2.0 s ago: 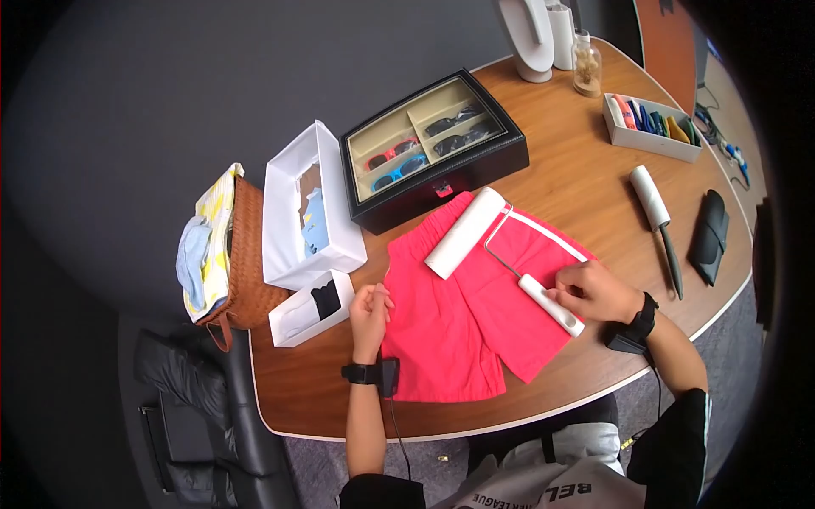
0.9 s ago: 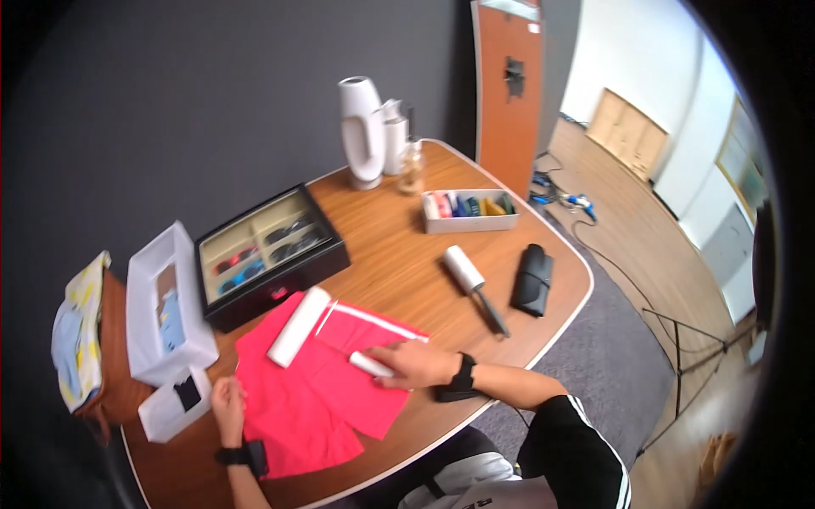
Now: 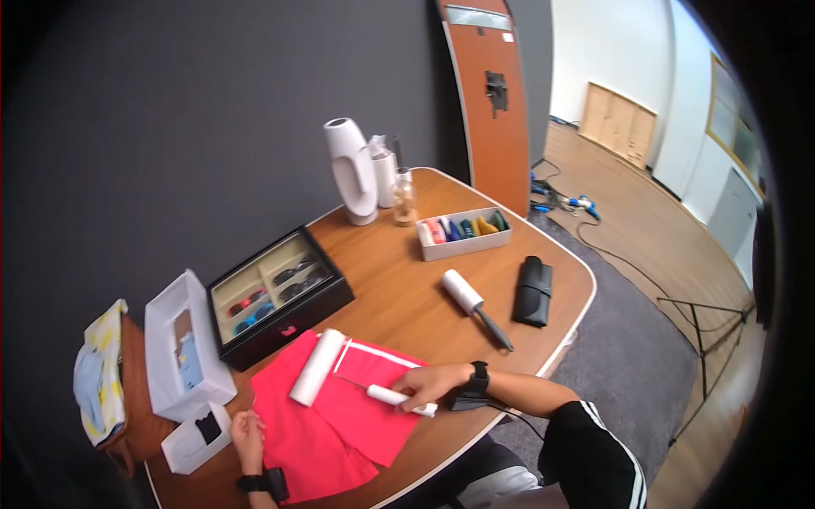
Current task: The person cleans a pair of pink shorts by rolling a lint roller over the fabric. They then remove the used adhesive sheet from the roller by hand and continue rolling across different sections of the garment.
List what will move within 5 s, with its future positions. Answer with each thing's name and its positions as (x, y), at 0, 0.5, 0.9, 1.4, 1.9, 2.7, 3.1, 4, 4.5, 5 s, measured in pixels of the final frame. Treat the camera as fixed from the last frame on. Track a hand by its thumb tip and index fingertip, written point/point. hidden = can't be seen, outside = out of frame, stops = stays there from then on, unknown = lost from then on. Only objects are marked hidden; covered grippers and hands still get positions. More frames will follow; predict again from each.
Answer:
large white lint roller with wire frame: (335, 373) (332, 372) (335, 375) (340, 377) (342, 378) (374, 391) (374, 391) (378, 392) (377, 392) (358, 396)
left hand: (249, 412)/(255, 420) (251, 412)/(258, 419) (252, 411)/(259, 420) (252, 411)/(259, 420) (251, 411)/(258, 418) (253, 412)/(259, 420) (253, 412)/(259, 419) (247, 413)/(254, 420) (244, 411)/(252, 419) (261, 440)/(268, 434)
right hand: (398, 412)/(397, 407) (397, 410)/(402, 410) (392, 409)/(410, 410) (393, 409)/(411, 409) (393, 409)/(389, 402) (401, 410)/(413, 408) (403, 409)/(413, 406) (401, 409)/(413, 405) (397, 406)/(414, 404) (368, 417)/(378, 415)

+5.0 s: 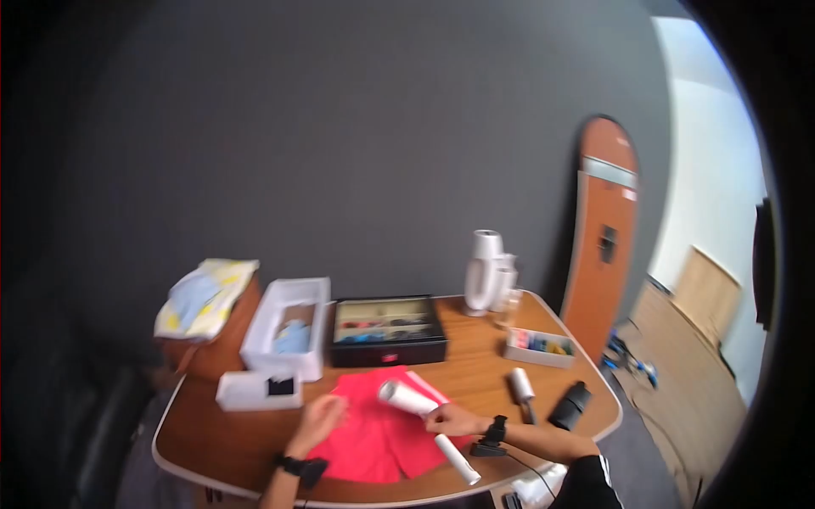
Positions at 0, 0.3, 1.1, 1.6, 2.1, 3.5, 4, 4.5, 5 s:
large white lint roller with wire frame: (423, 415) (361, 412) (337, 425) (331, 414) (329, 401) (317, 399) stops
left hand: (342, 405)/(347, 406) (380, 438)/(383, 438) (348, 454)/(343, 456) (337, 441)/(333, 445) (336, 421)/(333, 429) (306, 416)/(319, 423) (305, 421)/(318, 429) (305, 414)/(325, 413) (305, 416)/(323, 420)
right hand: (424, 429)/(429, 433) (364, 426)/(375, 430) (391, 401)/(387, 381) (387, 404)/(390, 383) (384, 408)/(390, 380) (403, 375)/(400, 383) stops

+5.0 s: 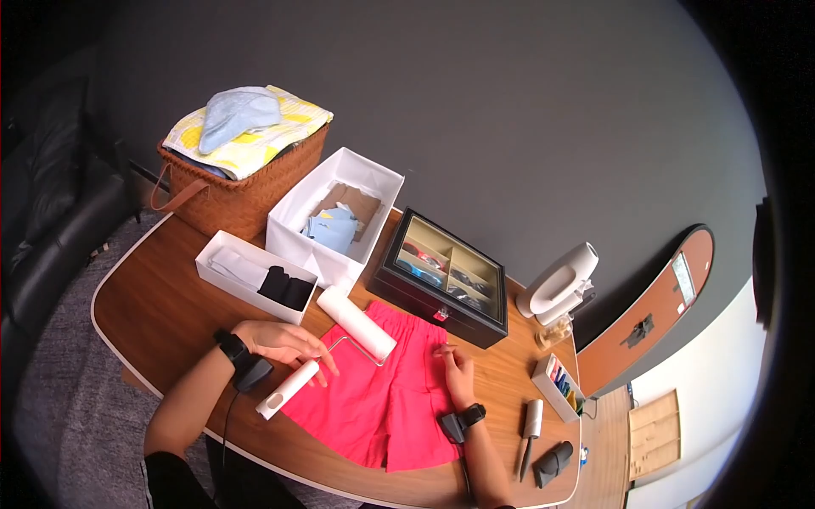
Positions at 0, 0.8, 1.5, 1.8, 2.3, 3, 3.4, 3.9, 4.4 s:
large white lint roller with wire frame: (345, 337) (338, 345) (339, 342) (336, 343) (335, 341) (324, 343) stops
left hand: (319, 355)/(336, 366) (317, 357)/(326, 376) (318, 352)/(320, 376) (319, 352)/(311, 377) (318, 347)/(302, 369) (316, 349)/(303, 369) (320, 348)/(305, 372) (317, 349)/(302, 370) (307, 344)/(317, 354)

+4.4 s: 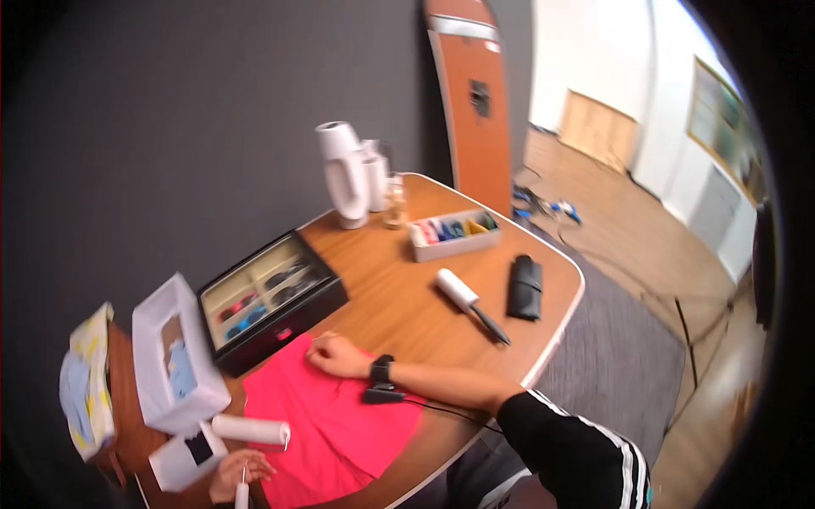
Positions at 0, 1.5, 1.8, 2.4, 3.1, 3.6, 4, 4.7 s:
large white lint roller with wire frame: (247, 445) (287, 462) (288, 438) (284, 435) (277, 442) (293, 433) stops
left hand: (242, 462)/(258, 455) outside/(294, 501) (315, 490)/(303, 480) (308, 487)/(300, 479) (317, 494)/(299, 486) (319, 491)/(307, 482) stops

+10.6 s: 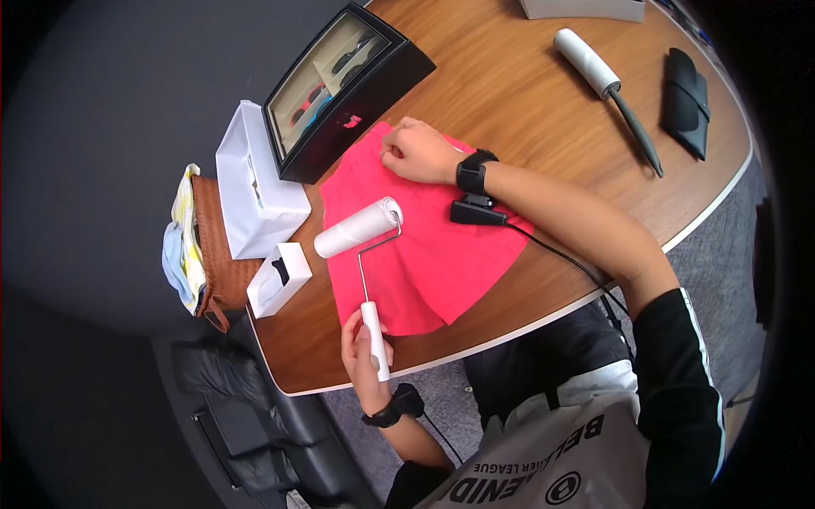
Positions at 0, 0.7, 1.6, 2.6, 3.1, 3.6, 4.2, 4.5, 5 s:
left hand: (365, 327)/(360, 309) (356, 335)/(353, 308) (353, 337)/(352, 308) (346, 337)/(353, 309) (347, 336)/(353, 309) (347, 336)/(353, 309) (349, 343)/(354, 317) (348, 339)/(356, 315) (361, 350)/(360, 317)
right hand: (385, 155)/(392, 155) (384, 155)/(393, 156) (384, 154)/(391, 155) (383, 156)/(390, 153) (380, 156)/(388, 155) (381, 154)/(392, 155) (376, 162)/(384, 160) (370, 156)/(376, 163) (360, 198)/(360, 181)

